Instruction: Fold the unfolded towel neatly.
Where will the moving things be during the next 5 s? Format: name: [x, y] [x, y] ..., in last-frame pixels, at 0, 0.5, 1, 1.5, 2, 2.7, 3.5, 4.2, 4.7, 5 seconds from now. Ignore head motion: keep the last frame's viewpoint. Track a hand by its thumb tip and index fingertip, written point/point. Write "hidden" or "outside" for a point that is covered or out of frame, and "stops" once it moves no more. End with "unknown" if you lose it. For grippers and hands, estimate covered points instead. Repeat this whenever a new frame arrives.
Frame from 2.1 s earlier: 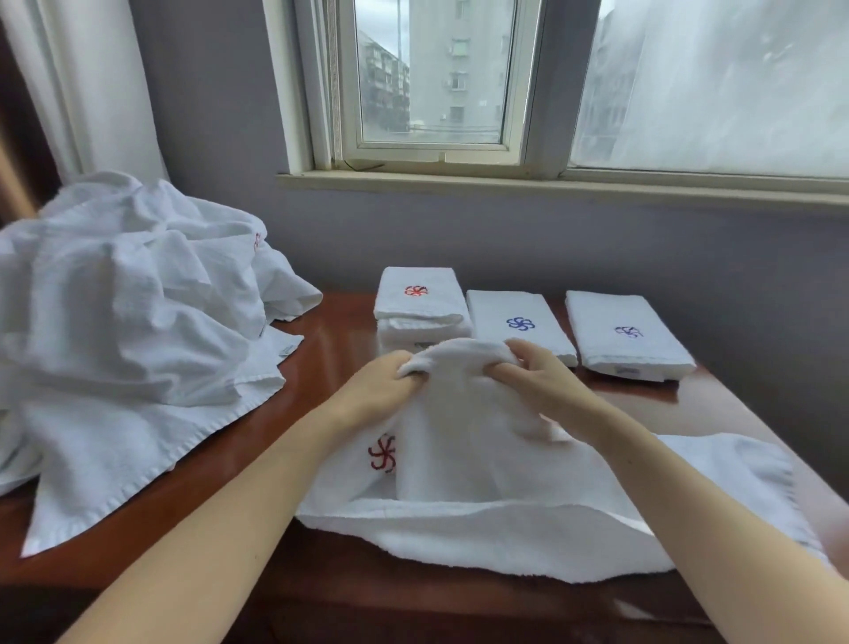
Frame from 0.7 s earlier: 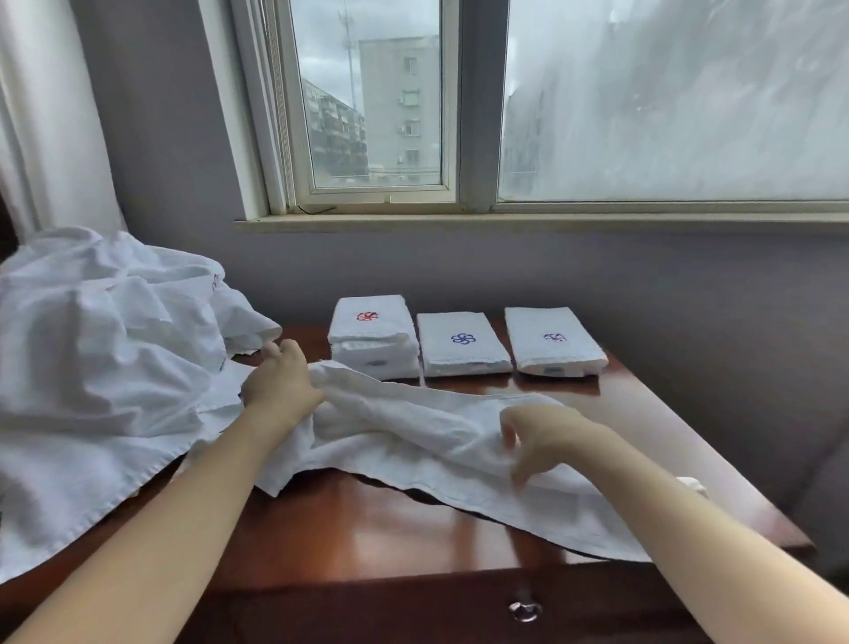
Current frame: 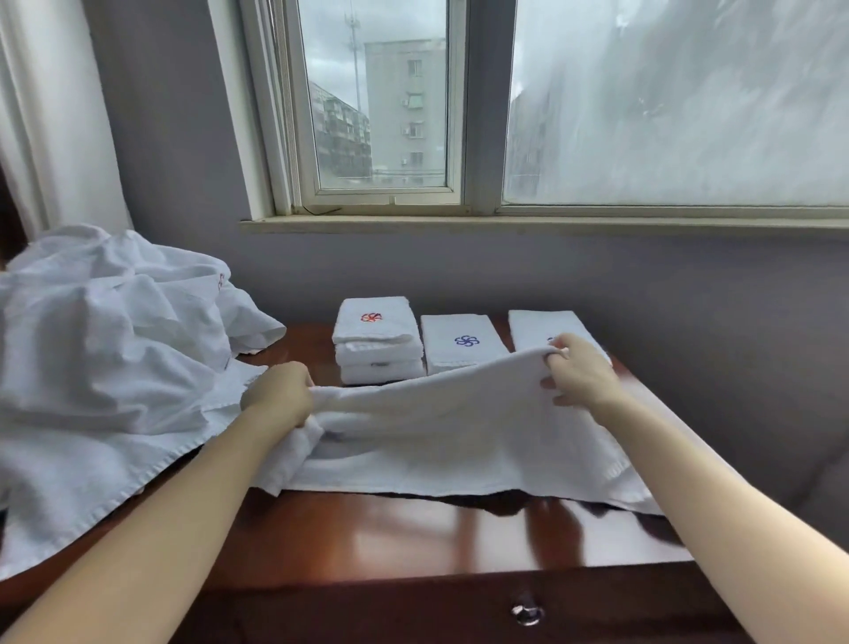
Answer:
white towel with red pinwheel logo: [451, 436] [431, 300] [461, 444] [465, 453] [463, 455] [504, 491] [487, 471] [467, 456] [476, 449] [470, 453]
left hand: [293, 400]/[309, 393] [272, 287]/[284, 279] [389, 410]/[385, 417] [451, 427]/[428, 425] [457, 421]/[447, 409] [509, 477]/[481, 476] [490, 446]/[471, 448] [500, 428]/[481, 433] [326, 468]/[334, 474] [322, 467]/[321, 454]
right hand: [556, 357]/[543, 353] [591, 288]/[581, 281] [547, 403]/[544, 416] [531, 431]/[526, 406] [549, 396]/[544, 399] [667, 453]/[711, 487] [634, 436]/[626, 425] [562, 433]/[562, 403] [397, 441]/[391, 431] [389, 442]/[383, 451]

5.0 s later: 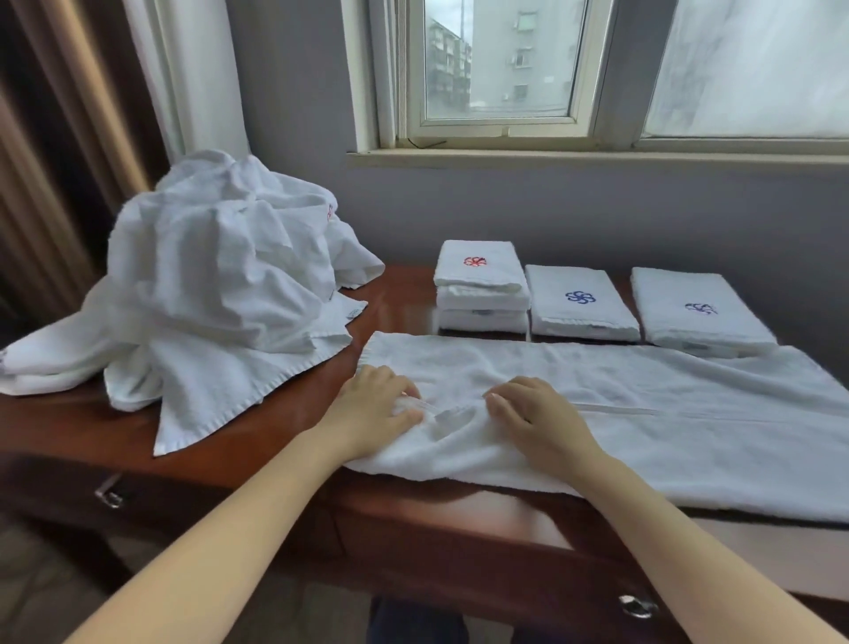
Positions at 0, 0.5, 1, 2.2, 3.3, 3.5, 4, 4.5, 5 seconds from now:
white towel with red pinwheel logo: [584, 422] [591, 423] [588, 422] [569, 441] [572, 440] [589, 453] [590, 452] [582, 448] [547, 414]
left hand: [421, 409]/[419, 395] [370, 360]/[361, 349] [343, 384]/[352, 359] [429, 341]/[440, 330] [397, 364]/[385, 365] [377, 404]/[373, 402] [340, 441]/[364, 441] [499, 439]/[495, 399] [451, 405]/[447, 369]
right hand: [494, 395]/[484, 403] [490, 415]/[492, 382] [487, 426]/[506, 378] [576, 349]/[569, 344] [618, 377]/[608, 376] [620, 415]/[610, 414] [610, 473]/[609, 476] [597, 452]/[582, 417] [534, 413]/[527, 381]

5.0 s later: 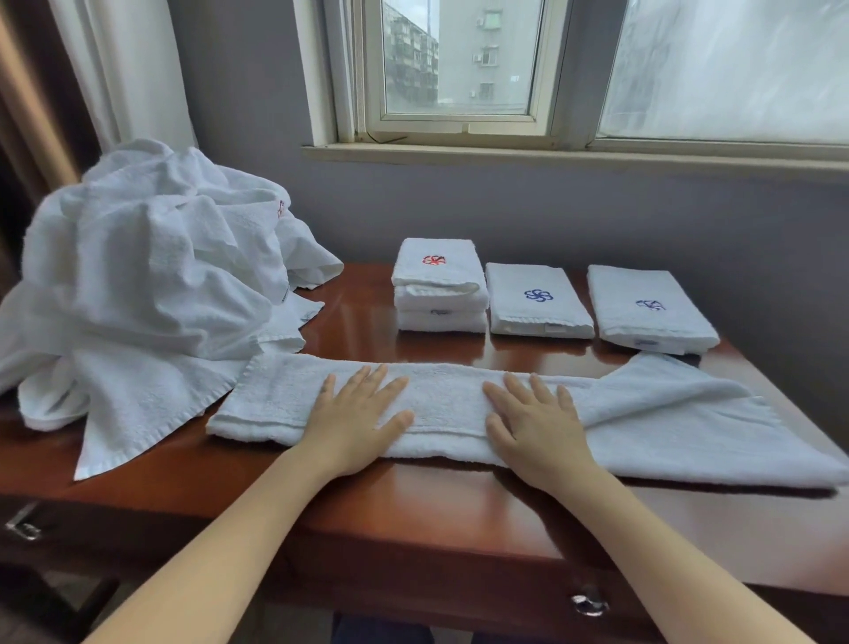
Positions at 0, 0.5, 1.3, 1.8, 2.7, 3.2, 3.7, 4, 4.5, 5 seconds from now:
white towel with red pinwheel logo: [504, 414] [481, 418] [498, 422] [500, 425] [504, 417] [476, 412] [417, 410] [433, 410] stops
left hand: [407, 409]/[404, 372] [572, 409]/[553, 420] [655, 437]/[629, 396] [667, 424]/[640, 398] [703, 366]/[710, 377] [507, 351]/[522, 348] [450, 360]/[456, 373] [464, 371]/[470, 380] [505, 389]/[505, 361] [471, 398]/[454, 361]
right hand: [491, 415]/[484, 382] [608, 395]/[599, 405] [728, 391]/[706, 405] [714, 410]/[737, 392] [726, 364]/[744, 332] [603, 322]/[580, 298] [502, 383]/[498, 354] [529, 385]/[524, 362] [517, 389]/[515, 353] [510, 395]/[514, 361]

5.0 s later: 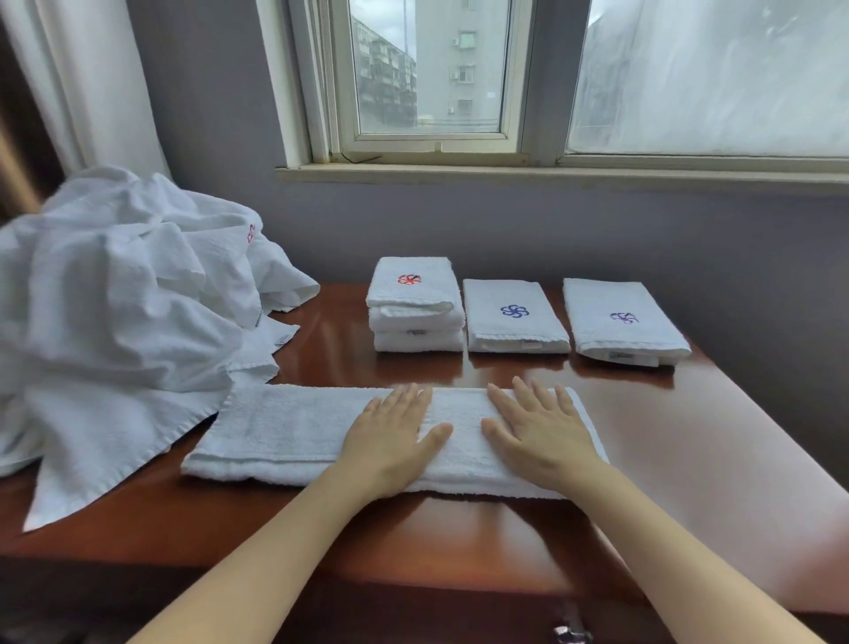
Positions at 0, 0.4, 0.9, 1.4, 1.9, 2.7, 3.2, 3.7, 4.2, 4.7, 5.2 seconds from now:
white towel with red pinwheel logo: [398, 438] [398, 438] [403, 435] [420, 429] [506, 435] [515, 436] [510, 441] [501, 447] [494, 454] [489, 464] [507, 361]
left hand: [446, 422]/[429, 382] [251, 421]/[240, 401] [244, 449]/[227, 446] [407, 361]/[394, 336] [569, 396]/[570, 377] [528, 414]/[520, 379] [533, 444]/[493, 380] [482, 427]/[456, 367] [462, 473]/[443, 412] [442, 497]/[437, 421] [438, 408]/[453, 304]
right hand: [486, 417]/[490, 380] [379, 422]/[384, 388] [356, 431]/[368, 390] [416, 300]/[381, 332] [544, 351]/[525, 363] [591, 397]/[574, 382] [546, 390]/[533, 379] [547, 417]/[559, 428] [538, 441]/[528, 414] [537, 476]/[524, 413] [582, 422]/[561, 309]

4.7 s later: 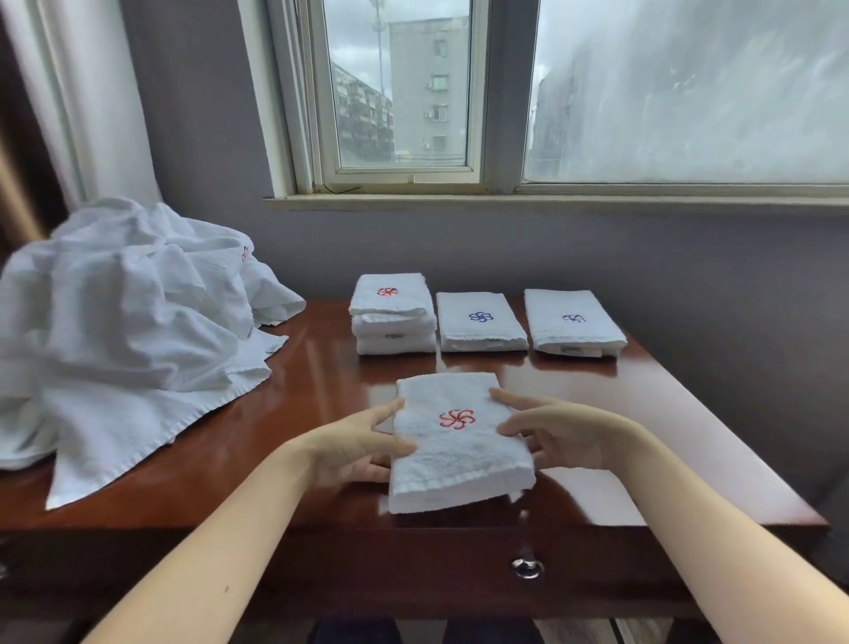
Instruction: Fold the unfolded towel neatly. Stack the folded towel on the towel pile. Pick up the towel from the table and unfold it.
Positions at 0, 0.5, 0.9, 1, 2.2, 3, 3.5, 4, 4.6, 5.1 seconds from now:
white towel with red pinwheel logo: [458, 438] [469, 349] [490, 273] [491, 272] [475, 304] stops
white towel with small dark red emblem: [153, 372] [153, 372] [153, 372] [153, 372] [153, 372] [153, 372] [170, 377] [160, 372] [217, 462] [207, 437]
left hand: [416, 458]/[412, 403] [411, 383]/[422, 301] [448, 288]/[455, 231] [451, 285]/[459, 233] [435, 311]/[440, 285] [91, 374]/[98, 290] [107, 330]/[87, 324] [76, 292]/[83, 310] [234, 401]/[224, 390] [220, 297]/[220, 308]
right hand: [494, 437]/[486, 394] [526, 389]/[507, 302] [534, 292]/[525, 234] [531, 288]/[522, 236] [475, 304]/[464, 283] [200, 329]/[173, 298] [119, 311]/[152, 267] [172, 295]/[147, 302] [267, 331]/[241, 334] [280, 351]/[294, 337]

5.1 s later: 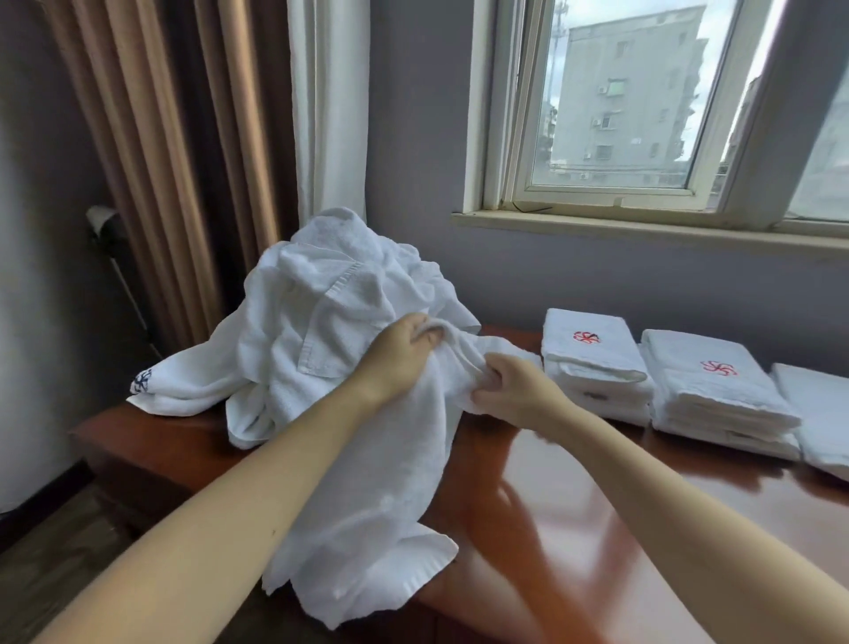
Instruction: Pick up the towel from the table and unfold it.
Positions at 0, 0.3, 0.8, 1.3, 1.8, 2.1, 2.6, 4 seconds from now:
white towel with small dark red emblem: [391, 465] [430, 434] [604, 458] [714, 383] [692, 541] [643, 564] [654, 565] [735, 544]
left hand: [438, 330]/[439, 345] [486, 276]/[470, 304] [618, 357]/[618, 360] [620, 194]/[614, 196] [560, 438]/[523, 438] [704, 512]/[707, 485] outside/[822, 559] [812, 413]/[828, 409]
right hand: [480, 396]/[501, 386] [531, 425]/[546, 413] outside outside [829, 597]/[803, 567] [837, 550]/[794, 523] outside outside

